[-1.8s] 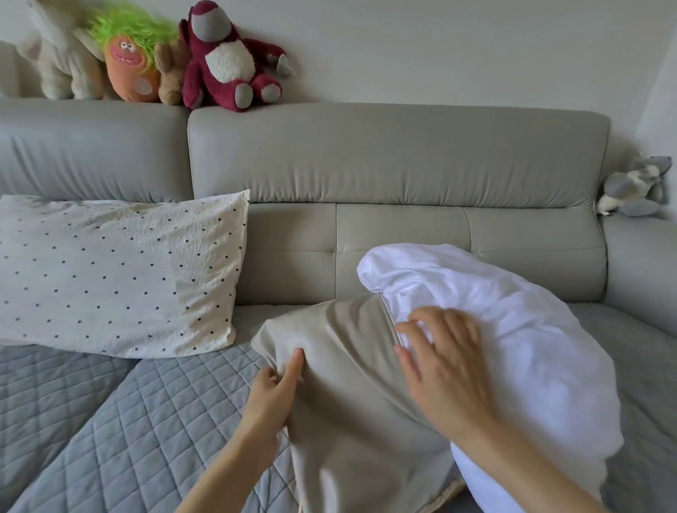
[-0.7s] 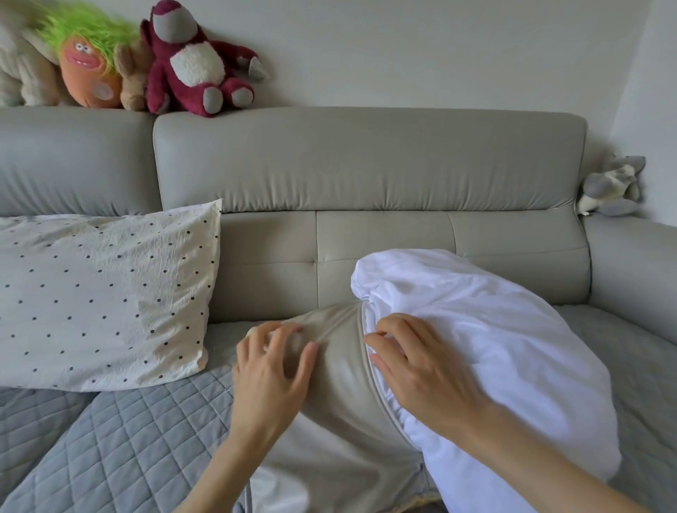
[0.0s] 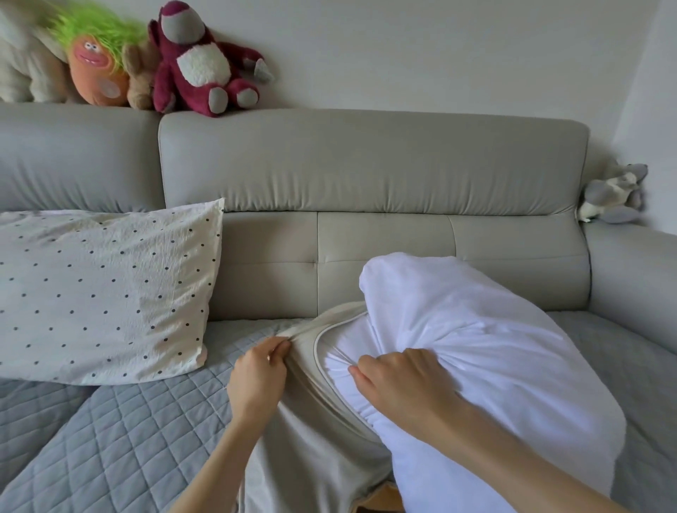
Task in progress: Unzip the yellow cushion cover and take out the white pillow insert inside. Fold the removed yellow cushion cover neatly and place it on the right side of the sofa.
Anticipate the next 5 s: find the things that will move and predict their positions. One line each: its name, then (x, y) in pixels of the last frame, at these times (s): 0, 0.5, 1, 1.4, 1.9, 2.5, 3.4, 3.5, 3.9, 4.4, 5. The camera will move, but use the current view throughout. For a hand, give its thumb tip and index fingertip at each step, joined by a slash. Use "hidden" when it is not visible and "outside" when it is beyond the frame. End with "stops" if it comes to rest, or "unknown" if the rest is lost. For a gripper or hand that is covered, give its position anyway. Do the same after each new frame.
white pillow insert: (487, 365) (487, 374) (471, 373) (452, 377) (461, 326) (490, 152) (447, 318) (467, 292) (452, 253) stops
yellow and gray cushion cover: (312, 434) (312, 455) (324, 467) (432, 356) (432, 356) (432, 356) (432, 356) (432, 356) (432, 356) (427, 413) (291, 467)
left hand: (279, 339)/(287, 338) (287, 358)/(292, 367) (284, 378)/(293, 388) (252, 355)/(272, 364) (347, 236)/(354, 230) outside (412, 235)/(396, 213) (461, 204)/(454, 164) (368, 214)/(346, 192) (326, 382)/(325, 396) (156, 337)/(142, 356)
right hand: (367, 364)/(385, 376) (391, 367)/(424, 402) (443, 355)/(465, 392) (359, 359)/(372, 342) (486, 375)/(534, 271) outside (473, 362)/(520, 306) (486, 320)/(550, 284) (432, 284)/(440, 266) (460, 378)/(471, 390) (427, 330)/(450, 353)

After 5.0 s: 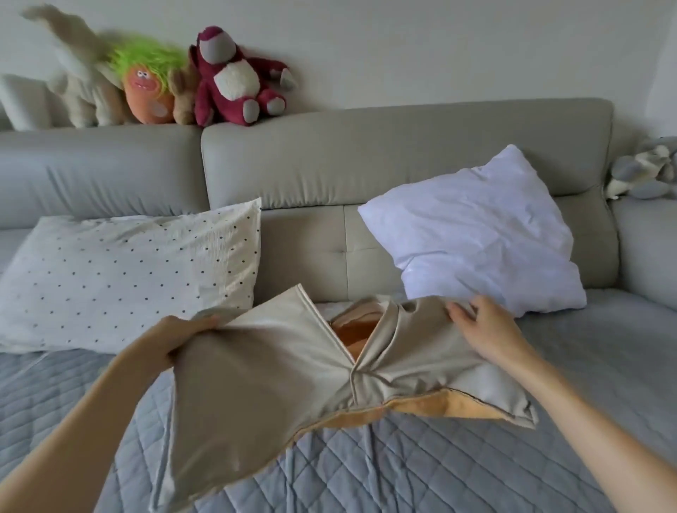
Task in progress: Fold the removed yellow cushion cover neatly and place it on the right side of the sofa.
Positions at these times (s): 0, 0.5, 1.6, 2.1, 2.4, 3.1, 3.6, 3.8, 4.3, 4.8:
yellow and gray cushion cover: (344, 376) (345, 481) (336, 355) (316, 348) (322, 364) (330, 451) (343, 470) (349, 468) (349, 476) (344, 495)
left hand: (222, 315)/(211, 332) (216, 423)/(187, 420) (326, 344)/(324, 347) (329, 353)/(324, 354) (340, 351)/(336, 349) (350, 410)/(344, 408) (364, 429)/(356, 436) (370, 439)/(364, 453) (393, 486)/(389, 495) (364, 509)/outside
right hand: (447, 303)/(468, 322) (452, 419)/(455, 435) (398, 307)/(404, 300) (348, 351)/(324, 339) (344, 346)/(325, 338) (386, 408)/(353, 393) (368, 410)/(351, 393) (368, 410)/(351, 394) (374, 412)/(358, 399) (374, 450)/(358, 418)

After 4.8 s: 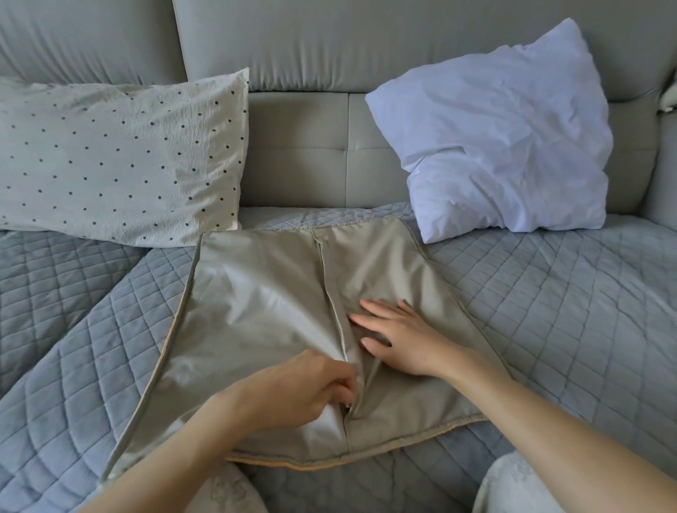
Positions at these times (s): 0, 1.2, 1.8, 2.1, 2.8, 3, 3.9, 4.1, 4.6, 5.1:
yellow and gray cushion cover: (323, 338) (362, 319) (355, 349) (348, 349) (327, 314) (328, 315) (330, 310) (328, 311) (331, 313) (373, 296)
left hand: (345, 381)/(352, 398) (98, 308)/(129, 298) (167, 392)/(173, 388) (112, 329)/(111, 375) (209, 260)/(198, 291) (218, 262)/(200, 293) (181, 324)/(173, 334) (180, 316)/(164, 346) (185, 325)/(182, 351) (296, 203)/(295, 196)
right hand: (360, 335)/(346, 306) (562, 279)/(558, 285) (529, 290)/(533, 314) (563, 269)/(552, 289) (431, 240)/(443, 253) (420, 245)/(439, 254) (472, 301)/(481, 310) (439, 273)/(455, 256) (307, 300)/(320, 270) (427, 232)/(399, 249)

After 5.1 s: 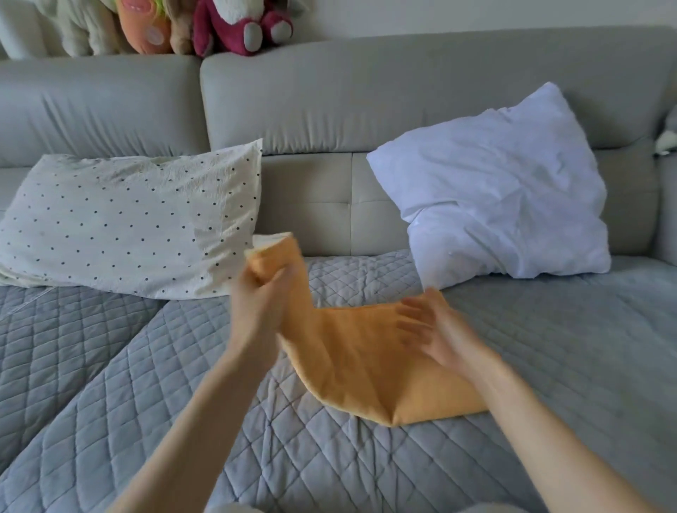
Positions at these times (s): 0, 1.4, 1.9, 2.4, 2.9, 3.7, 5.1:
yellow and gray cushion cover: (365, 354) (412, 358) (409, 363) (405, 364) (398, 358) (407, 365) outside
left hand: (294, 268)/(292, 262) (363, 399)/(364, 341) (409, 353)/(401, 310) (411, 358)/(400, 313) (390, 418)/(399, 363) (362, 344)/(333, 332) outside
right hand: (422, 286)/(397, 302) (470, 369)/(469, 344) (428, 311)/(415, 295) (419, 320)/(416, 305) (437, 381)/(434, 345) (443, 337)/(477, 330) outside

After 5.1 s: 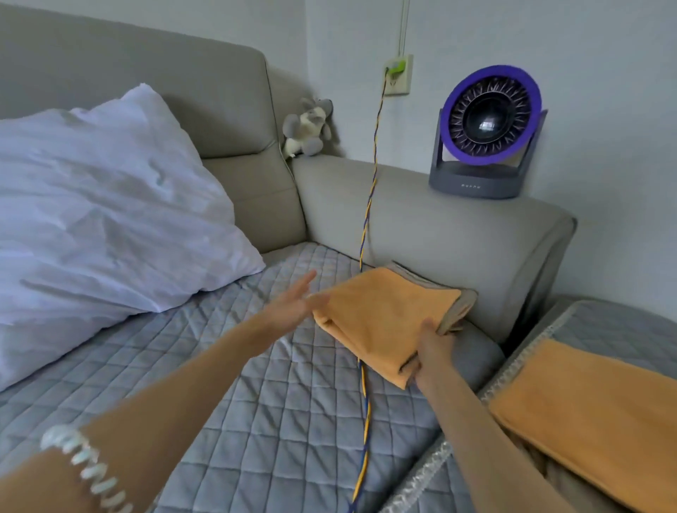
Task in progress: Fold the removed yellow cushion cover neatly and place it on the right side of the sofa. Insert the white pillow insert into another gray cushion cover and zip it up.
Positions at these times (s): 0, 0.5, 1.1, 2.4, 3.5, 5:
white pillow insert: (95, 222) (95, 222) (95, 222) outside outside outside
yellow and gray cushion cover: (391, 317) (385, 319) (266, 333) stops
left hand: (332, 293)/(320, 269) (303, 372)/(301, 334) outside unknown
right hand: (425, 319)/(428, 322) (366, 334)/(374, 318) (78, 366)/(101, 294) outside outside outside

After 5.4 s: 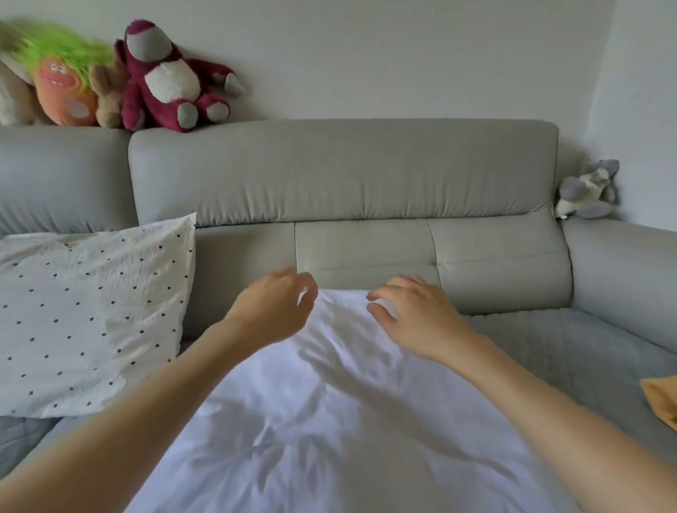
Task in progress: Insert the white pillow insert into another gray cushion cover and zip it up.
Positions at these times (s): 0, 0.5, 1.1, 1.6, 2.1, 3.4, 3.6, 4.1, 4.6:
white pillow insert: (344, 418) (346, 389) (339, 395) (349, 434) (386, 385) stops
gray and yellow cushion cover with piping: hidden hidden hidden hidden outside hidden hidden outside (394, 215)
left hand: (315, 282)/(318, 284) (348, 368)/(337, 382) (298, 335)/(291, 333) (307, 388)/(303, 348) (461, 440)/(450, 380) outside outside outside/(579, 113) (317, 99)/(287, 101)
right hand: (374, 300)/(372, 301) (371, 331)/(385, 339) (343, 350)/(338, 335) (414, 428)/(411, 375) outside/(510, 447) outside outside outside (551, 17)/(517, 40)

